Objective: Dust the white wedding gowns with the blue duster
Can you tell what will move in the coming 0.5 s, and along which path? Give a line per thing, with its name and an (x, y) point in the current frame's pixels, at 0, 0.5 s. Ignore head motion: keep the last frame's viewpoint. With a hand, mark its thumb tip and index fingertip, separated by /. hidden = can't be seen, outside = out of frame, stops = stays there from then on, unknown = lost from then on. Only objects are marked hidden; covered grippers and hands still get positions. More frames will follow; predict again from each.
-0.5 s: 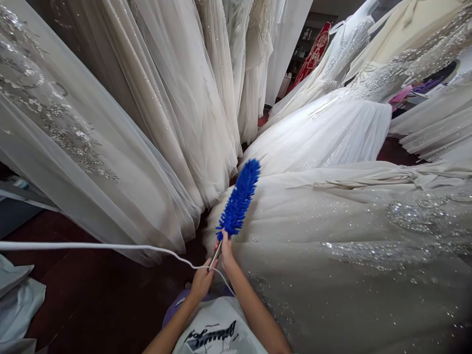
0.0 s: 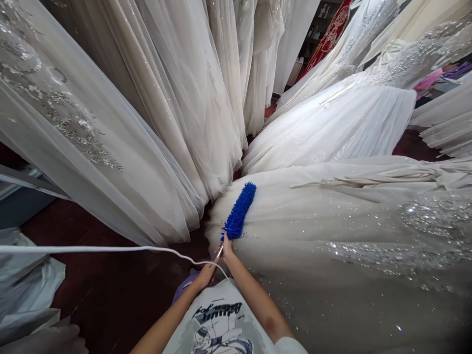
blue fluffy duster: (237, 215) (226, 202)
left hand: (219, 255)/(217, 270) (209, 260)/(210, 260)

